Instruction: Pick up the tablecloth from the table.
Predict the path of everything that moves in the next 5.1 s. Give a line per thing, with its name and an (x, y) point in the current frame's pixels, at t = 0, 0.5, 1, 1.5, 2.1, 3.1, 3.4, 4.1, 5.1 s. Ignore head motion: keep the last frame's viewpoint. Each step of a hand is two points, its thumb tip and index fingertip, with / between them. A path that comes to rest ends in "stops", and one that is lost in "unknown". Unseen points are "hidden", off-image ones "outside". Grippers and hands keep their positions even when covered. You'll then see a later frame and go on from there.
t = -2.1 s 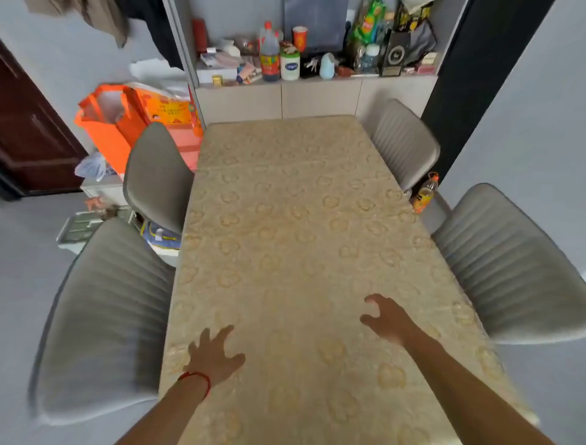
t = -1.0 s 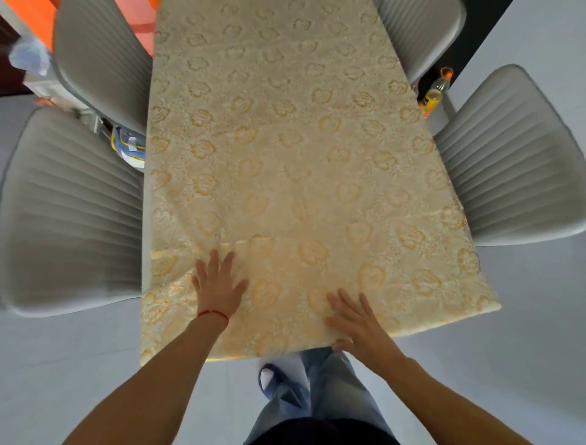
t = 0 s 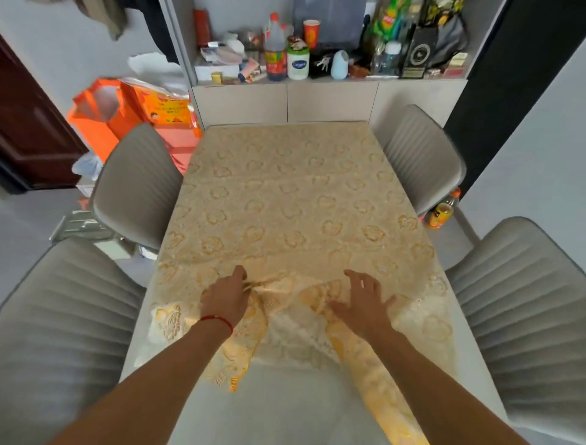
gold floral lace tablecloth: (293, 239) (296, 227) (275, 268) (273, 398) outside outside outside (405, 410) outside
left hand: (249, 286)/(243, 277) (297, 259)/(287, 251) (292, 329)/(287, 317) outside outside outside outside (480, 332)/(478, 307) unknown
right hand: (330, 300)/(347, 270) (366, 259)/(419, 240) (368, 334)/(372, 307) outside outside outside outside outside unknown

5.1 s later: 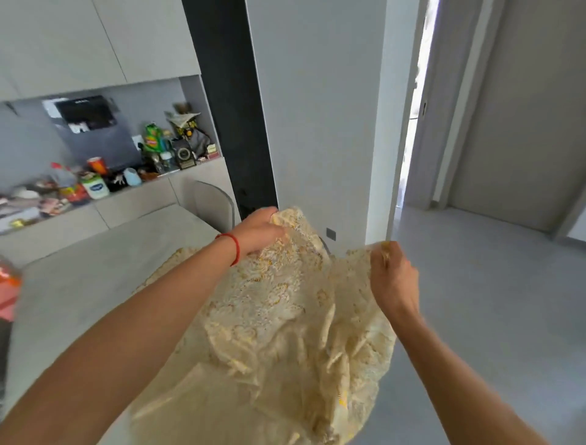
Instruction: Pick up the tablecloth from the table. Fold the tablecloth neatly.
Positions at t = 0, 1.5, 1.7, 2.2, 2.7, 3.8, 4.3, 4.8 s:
gold floral lace tablecloth: (279, 339) outside outside outside hidden hidden hidden outside
left hand: (288, 230)/(291, 227) outside outside outside outside unknown
right hand: (381, 253)/(375, 256) outside outside outside outside outside outside outside

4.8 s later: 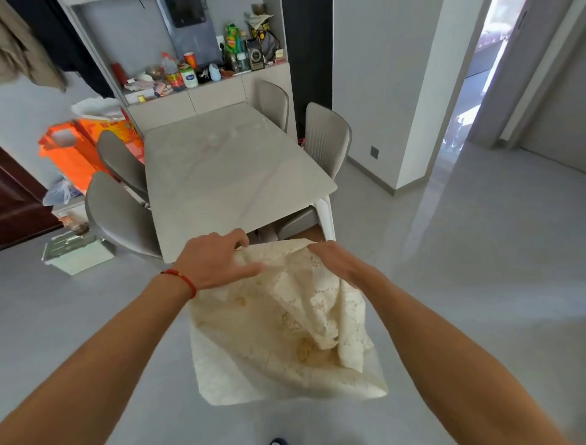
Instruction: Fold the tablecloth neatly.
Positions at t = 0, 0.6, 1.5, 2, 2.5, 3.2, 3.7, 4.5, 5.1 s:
gold floral lace tablecloth: (288, 326) (338, 302) (278, 313) (316, 323) (319, 332) (297, 294) (286, 277) (292, 269) (289, 275)
left hand: (262, 262)/(242, 248) (321, 227)/(301, 239) (246, 236)/(233, 236) (328, 259)/(305, 265) (333, 262)/(316, 275) (172, 206)/(187, 230) (172, 215)/(178, 219) (165, 207)/(162, 207) (162, 196)/(156, 195)
right hand: (308, 245)/(304, 260) (396, 252)/(392, 252) (333, 237)/(340, 253) (322, 220)/(336, 231) (365, 257)/(363, 270) (472, 277)/(459, 276) (485, 229)/(484, 225) (489, 220)/(475, 224) (457, 242)/(457, 241)

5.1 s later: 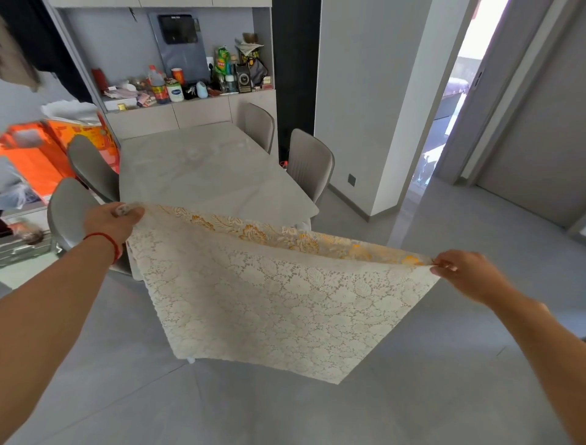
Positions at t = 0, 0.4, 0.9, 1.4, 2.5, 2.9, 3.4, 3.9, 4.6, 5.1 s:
gold floral lace tablecloth: (275, 298) (295, 283) (292, 268) (313, 292) (328, 275) (330, 284) (315, 245) (277, 212) (276, 266) (239, 235)
left hand: (144, 208)/(137, 207) (146, 201)/(148, 211) (127, 195)/(140, 202) (230, 127)/(244, 133) (350, 160)/(354, 159) (347, 169)/(347, 171) (304, 109)/(296, 108) (272, 91)/(266, 83) (212, 137)/(210, 138) (216, 114)/(209, 112)
right hand: (436, 271)/(436, 270) (468, 219)/(468, 219) (480, 211)/(479, 214) (430, 125)/(420, 131) (345, 158)/(348, 156) (342, 160)/(360, 151) (352, 230)/(348, 214) (338, 231)/(334, 204) (350, 232)/(352, 234) (320, 252)/(327, 242)

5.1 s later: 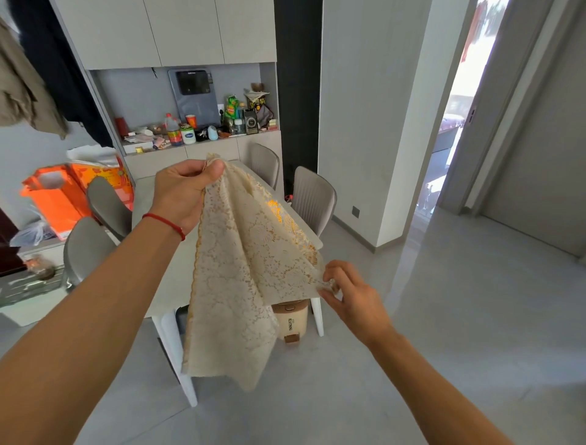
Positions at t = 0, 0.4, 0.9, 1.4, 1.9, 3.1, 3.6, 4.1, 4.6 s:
gold floral lace tablecloth: (243, 275) (231, 274) (249, 289) (246, 278) (236, 281) (247, 285) (244, 290) (250, 296) (265, 298)
left hand: (223, 167)/(217, 167) (209, 162)/(201, 160) (211, 172)/(209, 172) (217, 170)/(214, 169) (213, 180)/(211, 180) (228, 192)/(224, 191) (231, 191)/(225, 189) (233, 192)/(227, 191) (208, 205)/(201, 206)
right hand: (321, 290)/(327, 281) (307, 300)/(310, 289) (313, 307)/(318, 282) (309, 299)/(315, 273) (310, 301)/(305, 298) (279, 325)/(290, 316) (263, 319)/(282, 309) (294, 321)/(303, 323) (328, 293)/(331, 296)

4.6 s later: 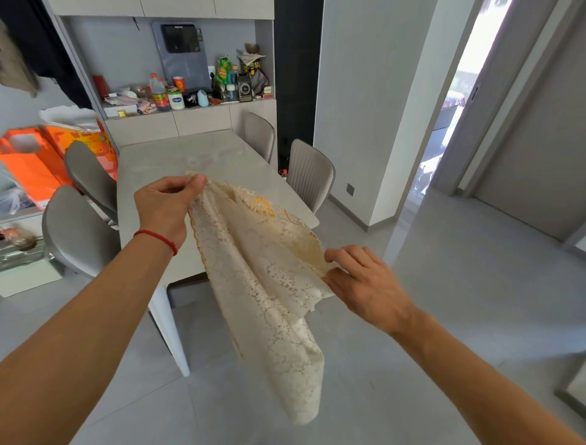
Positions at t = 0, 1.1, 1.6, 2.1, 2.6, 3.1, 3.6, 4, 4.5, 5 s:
gold floral lace tablecloth: (266, 280) (299, 285) (305, 280) (299, 278) (299, 280) (301, 281) (305, 242) (330, 258) (304, 276) (305, 294)
left hand: (203, 177)/(195, 178) (206, 190)/(204, 189) (223, 204)/(218, 198) (221, 207)/(217, 192) (224, 200)/(223, 194) (226, 193)/(238, 189) (229, 110)/(241, 113) (263, 194)/(268, 189) (255, 194)/(266, 194) (267, 207)/(273, 206)
right hand: (332, 276)/(336, 279) (384, 223)/(382, 220) (390, 201)/(391, 199) (386, 210)/(396, 215) (394, 206)/(406, 188) (412, 208)/(418, 203) (401, 184)/(398, 185) (433, 144)/(418, 154) (399, 213)/(389, 217) (390, 245)/(388, 245)

